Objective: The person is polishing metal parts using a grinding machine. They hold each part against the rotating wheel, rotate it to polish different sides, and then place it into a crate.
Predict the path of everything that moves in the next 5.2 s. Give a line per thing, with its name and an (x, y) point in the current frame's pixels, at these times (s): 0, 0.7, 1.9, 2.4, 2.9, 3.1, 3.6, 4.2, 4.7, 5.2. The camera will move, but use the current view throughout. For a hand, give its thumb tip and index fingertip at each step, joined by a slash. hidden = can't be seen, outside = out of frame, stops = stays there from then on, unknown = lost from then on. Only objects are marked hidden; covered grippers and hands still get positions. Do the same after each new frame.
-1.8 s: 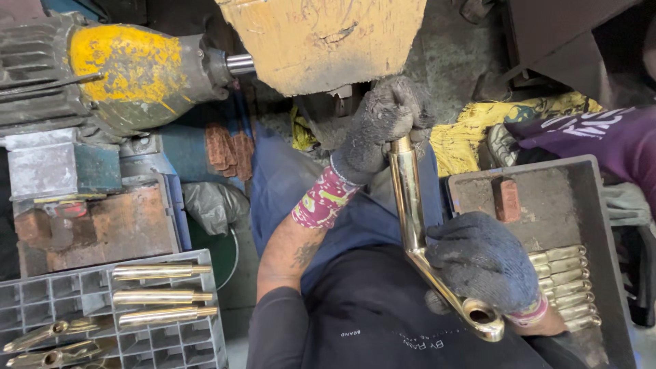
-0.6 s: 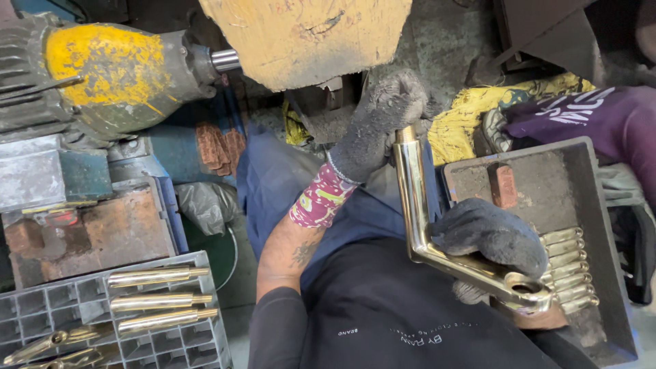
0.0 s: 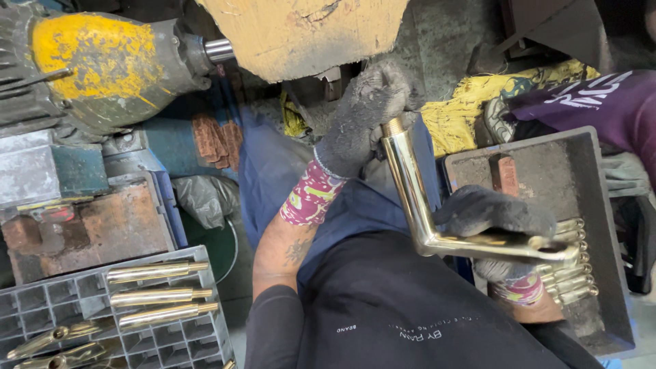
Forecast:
L-shaped brass handle: (423, 234) (411, 164) (335, 99) (327, 105) (327, 99) (322, 105) (349, 147) (419, 174) (401, 204) (400, 193)
left hand: (396, 95)/(397, 88) (331, 132)/(339, 130) (290, 93)/(296, 89) (287, 112)/(287, 105) (282, 97)/(281, 90) (276, 103)/(284, 107) (303, 112)/(306, 120) (286, 111)/(316, 90) (333, 130)/(368, 125) (387, 221)/(379, 160)
right hand: (456, 259)/(468, 212) (412, 140)/(427, 128) (345, 103)/(348, 91) (331, 106)/(328, 105) (331, 106)/(331, 111) (326, 110)/(327, 115) (373, 171)/(362, 127) (426, 185)/(411, 166) (422, 220)/(403, 197) (410, 215)/(396, 193)

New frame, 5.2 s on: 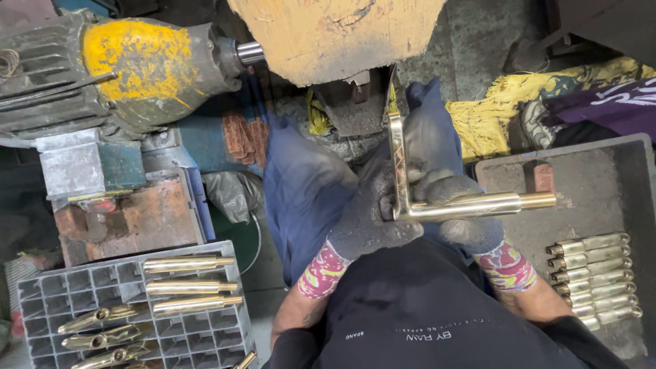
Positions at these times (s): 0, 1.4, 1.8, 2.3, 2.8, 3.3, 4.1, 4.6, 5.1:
L-shaped brass handle: (436, 211) (335, 217) (339, 222) (339, 218) (341, 232) (383, 219) (401, 195) (380, 113) (381, 105)
reddish polishing compound bar: (540, 180) (534, 168) (368, 132) (364, 131) (516, 110) (529, 178) stops
left hand: (421, 238)/(416, 177) (317, 231)/(318, 206) (317, 225)/(323, 206) (314, 232)/(312, 199) (325, 249)/(324, 222) (366, 231)/(372, 205) (338, 133)/(368, 132) (374, 116)/(367, 104) (379, 115)/(364, 102)
right hand: (445, 233)/(430, 209) (526, 163)/(521, 163) (366, 130)/(357, 124) (358, 122)/(360, 126) (493, 117)/(520, 100) (524, 179)/(552, 167) (460, 179)/(430, 184) (409, 82)/(394, 90) (411, 72)/(393, 83)

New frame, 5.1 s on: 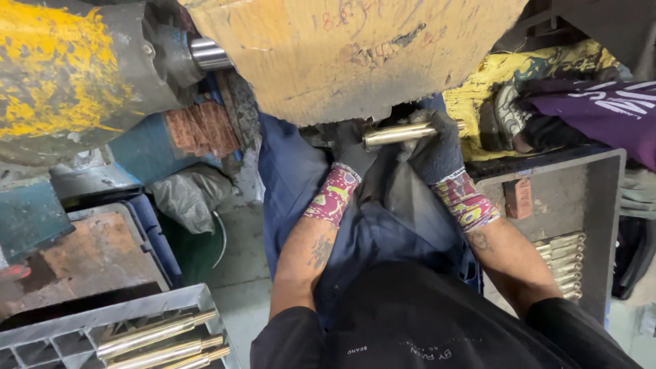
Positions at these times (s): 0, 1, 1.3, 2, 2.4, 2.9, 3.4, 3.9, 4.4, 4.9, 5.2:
L-shaped brass handle: (393, 134) (392, 135) (387, 132) (469, 338) outside outside (485, 358) (398, 153) (396, 149) (427, 291) outside
left hand: (383, 137)/(365, 120) (386, 146)/(360, 120) (386, 137)/(361, 113) (388, 268)/(423, 266) (447, 339)/(474, 308) (450, 339)/(468, 295) (408, 269)/(440, 270) (383, 147)/(381, 132) (387, 144)/(379, 131) (354, 236)/(382, 227) (441, 368)/(468, 312)
right hand: (441, 112)/(416, 119) (439, 112)/(411, 119) (432, 106)/(406, 113) (551, 333)/(511, 314) outside outside outside/(519, 360) (454, 131)/(415, 139) (449, 129)/(412, 136) (497, 286)/(456, 274) outside

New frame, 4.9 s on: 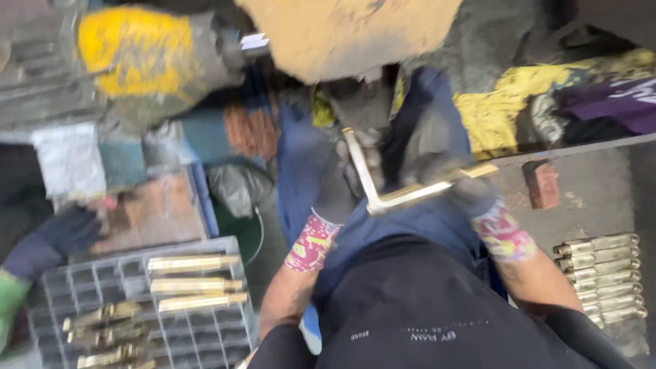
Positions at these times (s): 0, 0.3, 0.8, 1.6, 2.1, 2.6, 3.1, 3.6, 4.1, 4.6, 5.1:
L-shaped brass handle: (402, 198) (445, 254) (456, 265) (394, 115) (395, 106) (394, 107) (383, 105) (427, 241) (452, 263) (426, 204) (392, 107)
left hand: (338, 145)/(366, 146) (372, 187)/(412, 172) (391, 195)/(435, 179) (364, 91)/(376, 94) (391, 122)/(378, 98) (390, 109)/(386, 102) (376, 96)/(376, 91) (351, 181)/(386, 164) (381, 189)/(421, 172) (371, 145)/(404, 145) (387, 118)/(374, 98)
right hand: (461, 183)/(430, 183) (545, 255)/(488, 240) (565, 274)/(505, 252) (433, 83)/(408, 95) (433, 76)/(409, 85) (426, 76)/(405, 87) (408, 89)/(396, 88) (515, 236)/(464, 227) (554, 274)/(495, 249) (507, 185)/(462, 190) (429, 69)/(402, 82)

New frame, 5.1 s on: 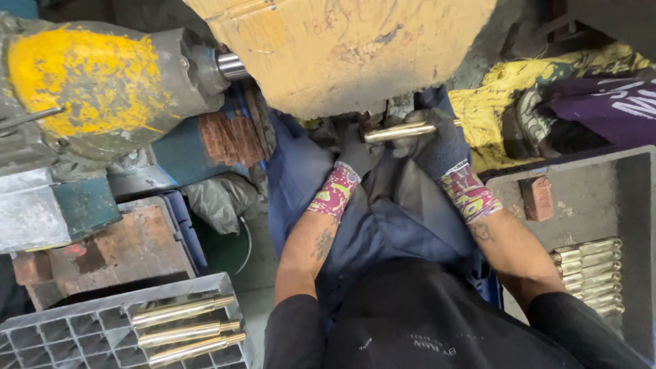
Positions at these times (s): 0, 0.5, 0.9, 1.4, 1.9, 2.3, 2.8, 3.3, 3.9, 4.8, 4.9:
L-shaped brass handle: (392, 133) (389, 130) (487, 312) outside (515, 368) (513, 357) (510, 365) outside outside (441, 224) (420, 192)
left hand: (383, 139)/(368, 117) (369, 121)/(382, 119) (412, 245)/(446, 222) (433, 281)/(472, 258) (432, 280)/(473, 252) (439, 284)/(469, 252) (440, 305)/(471, 260) (428, 272)/(464, 238) (409, 274)/(473, 257) (363, 187)/(378, 192) (353, 152)/(370, 164)
right hand: (437, 102)/(406, 113) (437, 107)/(419, 112) (596, 327)/(529, 298) outside/(557, 366) outside/(578, 366) outside/(568, 354) outside/(564, 353) outside outside (451, 209)/(442, 197) (428, 183)/(445, 150)

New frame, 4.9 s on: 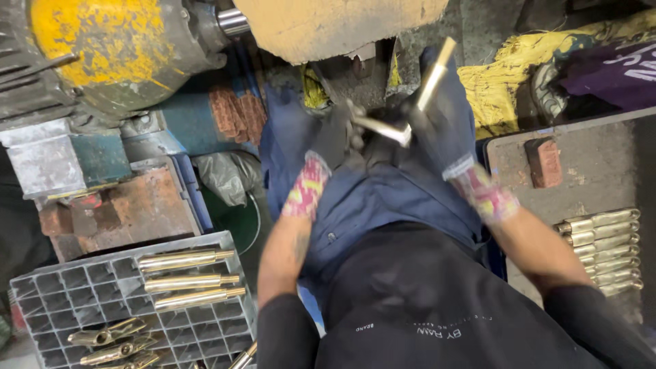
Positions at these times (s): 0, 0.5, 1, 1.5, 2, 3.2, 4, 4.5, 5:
L-shaped brass handle: (408, 131) (381, 77) (380, 87) (427, 156) (424, 193) (361, 85) (357, 82) (365, 78) (410, 170)
left hand: (345, 98)/(363, 112) (335, 63)/(348, 85) (324, 71)/(343, 84) (354, 153)/(362, 144) (360, 176)/(363, 167) (332, 105)/(329, 88) (318, 86)/(309, 76) (340, 93)/(336, 73) (420, 245)/(407, 186)
right hand: (410, 110)/(427, 78) (379, 37)/(380, 44) (385, 54)/(386, 49) (459, 151)/(427, 153) (419, 207)/(414, 177) (356, 90)/(351, 81) (353, 94)/(351, 85) (355, 83)/(354, 77) (391, 151)/(394, 136)

